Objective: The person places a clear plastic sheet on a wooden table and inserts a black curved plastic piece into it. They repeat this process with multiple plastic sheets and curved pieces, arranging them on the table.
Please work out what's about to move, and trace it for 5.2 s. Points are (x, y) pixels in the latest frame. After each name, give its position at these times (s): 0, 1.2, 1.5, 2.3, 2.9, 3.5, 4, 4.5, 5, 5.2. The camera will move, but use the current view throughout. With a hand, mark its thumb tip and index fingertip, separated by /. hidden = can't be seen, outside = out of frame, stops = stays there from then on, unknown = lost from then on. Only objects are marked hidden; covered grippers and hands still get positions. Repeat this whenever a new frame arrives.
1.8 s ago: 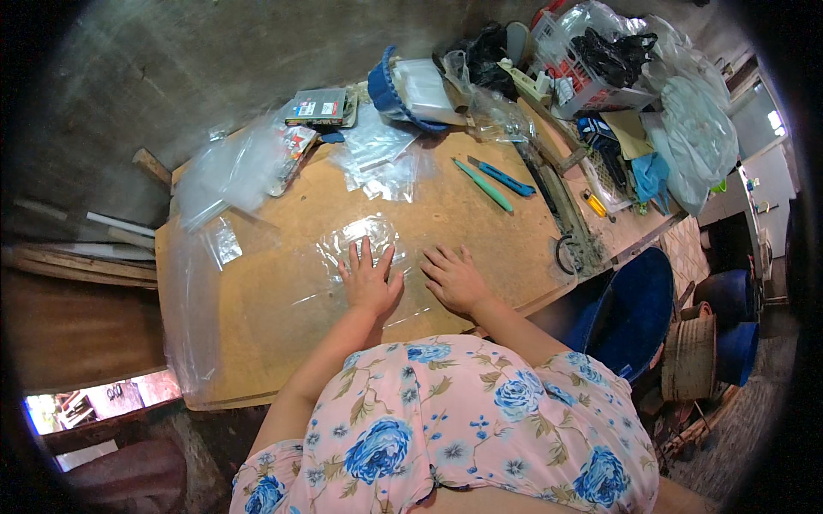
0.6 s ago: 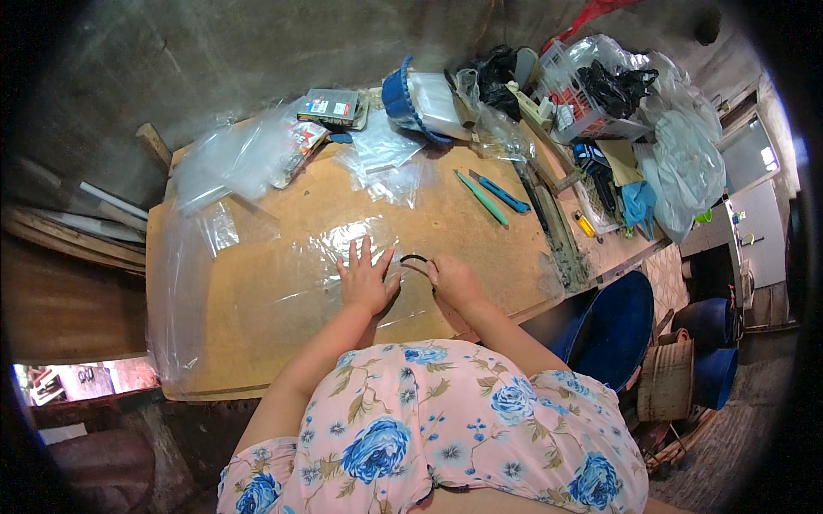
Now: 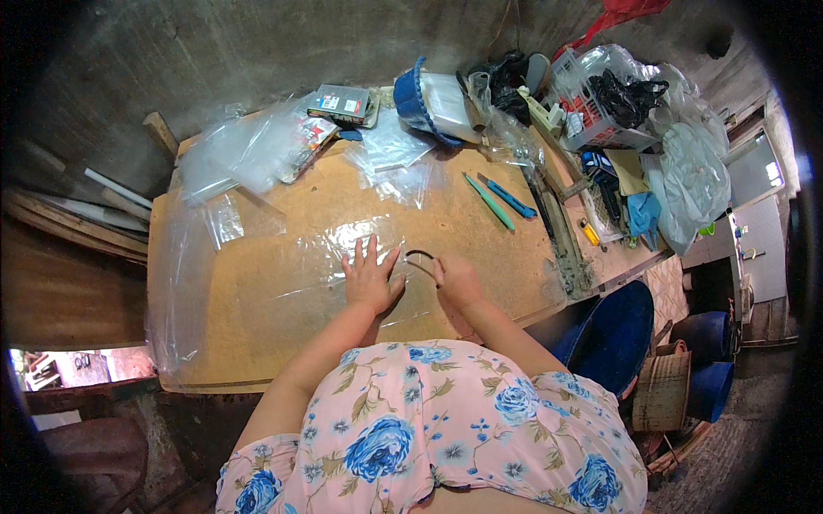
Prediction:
black curved plastic piece: (426, 254) (498, 264) (500, 268) (296, 286) (250, 300) (250, 292) (530, 286) (561, 269) (553, 281) (553, 281)
clear plastic sheet: (345, 276) (325, 272) (325, 272) (325, 272) (325, 272) (325, 272) (325, 272) (349, 275) (309, 290) (251, 306)
left hand: (402, 278)/(396, 249) (264, 332)/(252, 306) (255, 332)/(245, 304) (255, 335)/(239, 305) (256, 333)/(239, 304) (256, 334)/(240, 305) (261, 334)/(247, 302) (301, 332)/(305, 319) (286, 312)/(273, 309) (225, 356)/(217, 348)
right hand: (437, 264)/(442, 266) (504, 268)/(497, 271) (507, 269)/(500, 273) (321, 282)/(327, 283) (274, 303)/(277, 302) (277, 295)/(281, 295) (526, 280)/(527, 282) (548, 279)/(550, 279) (323, 293)/(314, 269) (308, 291)/(304, 292)

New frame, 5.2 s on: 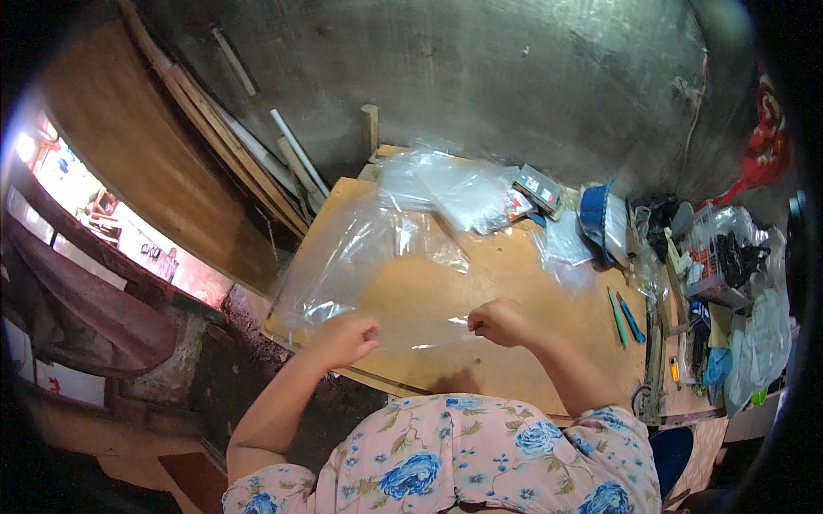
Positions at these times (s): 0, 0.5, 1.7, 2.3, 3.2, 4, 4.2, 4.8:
clear plastic sheet: (411, 315) (309, 231) (343, 266) stops
clear plastic sheet: (424, 242) hidden (445, 253) (528, 268) (488, 277) (503, 285) (533, 282) (516, 293)
left hand: (378, 342)/(373, 332) (233, 251)/(234, 246) (431, 271)/(430, 253) (497, 280)/(483, 271) (498, 296)/(494, 302) (489, 273)/(485, 278) (519, 313)/(512, 305) (489, 299)/(484, 295)
right hand: (478, 326)/(473, 325) (366, 179)/(366, 176) (445, 270)/(459, 224) (531, 279)/(529, 280) (521, 296)/(543, 283) (514, 301)/(515, 300) (525, 291)/(520, 297) (562, 296)/(550, 301)

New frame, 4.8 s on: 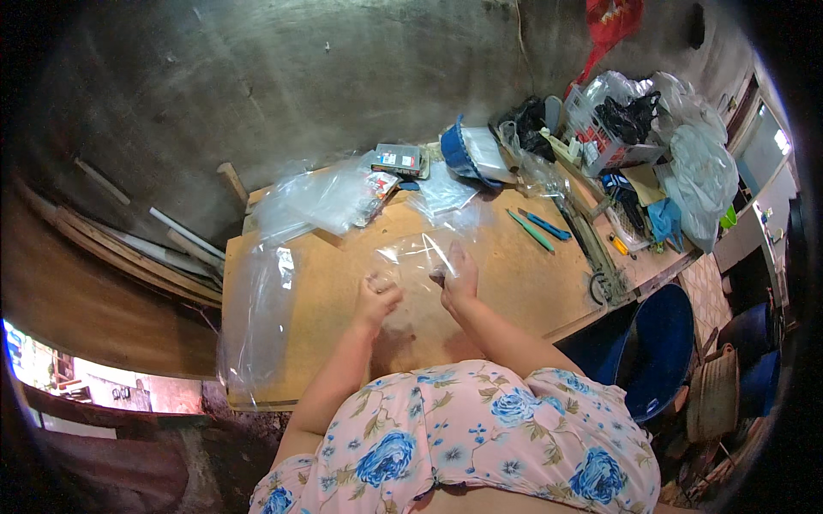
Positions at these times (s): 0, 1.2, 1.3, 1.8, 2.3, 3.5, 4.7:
clear plastic sheet: (418, 261) (424, 300) (415, 301) (418, 308) (428, 308) (422, 296) (413, 305)
left hand: (390, 279)/(386, 278) (409, 335)/(398, 301) (399, 337)/(389, 303) (385, 332)/(376, 301) (426, 322)/(414, 285) (457, 280)/(451, 273) (464, 293)/(457, 268)
right hand: (455, 242)/(446, 252) (450, 278)/(458, 256) (454, 285)/(461, 261) (462, 247)/(466, 230) (485, 249)/(489, 236) (489, 284)/(495, 275) (483, 298)/(483, 281)

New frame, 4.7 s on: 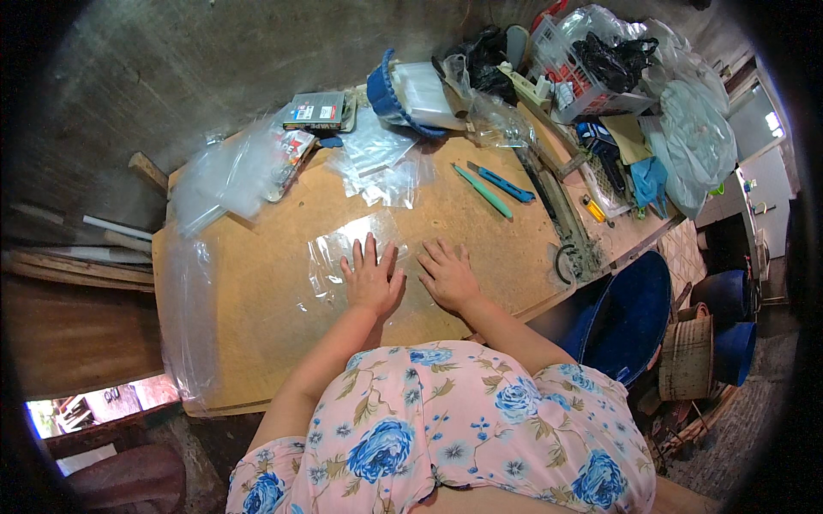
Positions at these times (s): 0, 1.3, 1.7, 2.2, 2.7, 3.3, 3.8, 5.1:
black curved plastic piece: (558, 260) (491, 243) (427, 252) (427, 250) (514, 233) (511, 234) (516, 231) (279, 310)
clear plastic sheet: (354, 272) (352, 268) (352, 268) (352, 268) (352, 268) (352, 268) (366, 273) (285, 295)
right hand: (423, 277)/(423, 255) (505, 256)/(508, 253) (431, 260)/(434, 257) (436, 257)/(439, 257) (519, 248)/(517, 254) (515, 250)/(514, 251) (520, 246)/(519, 253) (288, 318)/(294, 313)

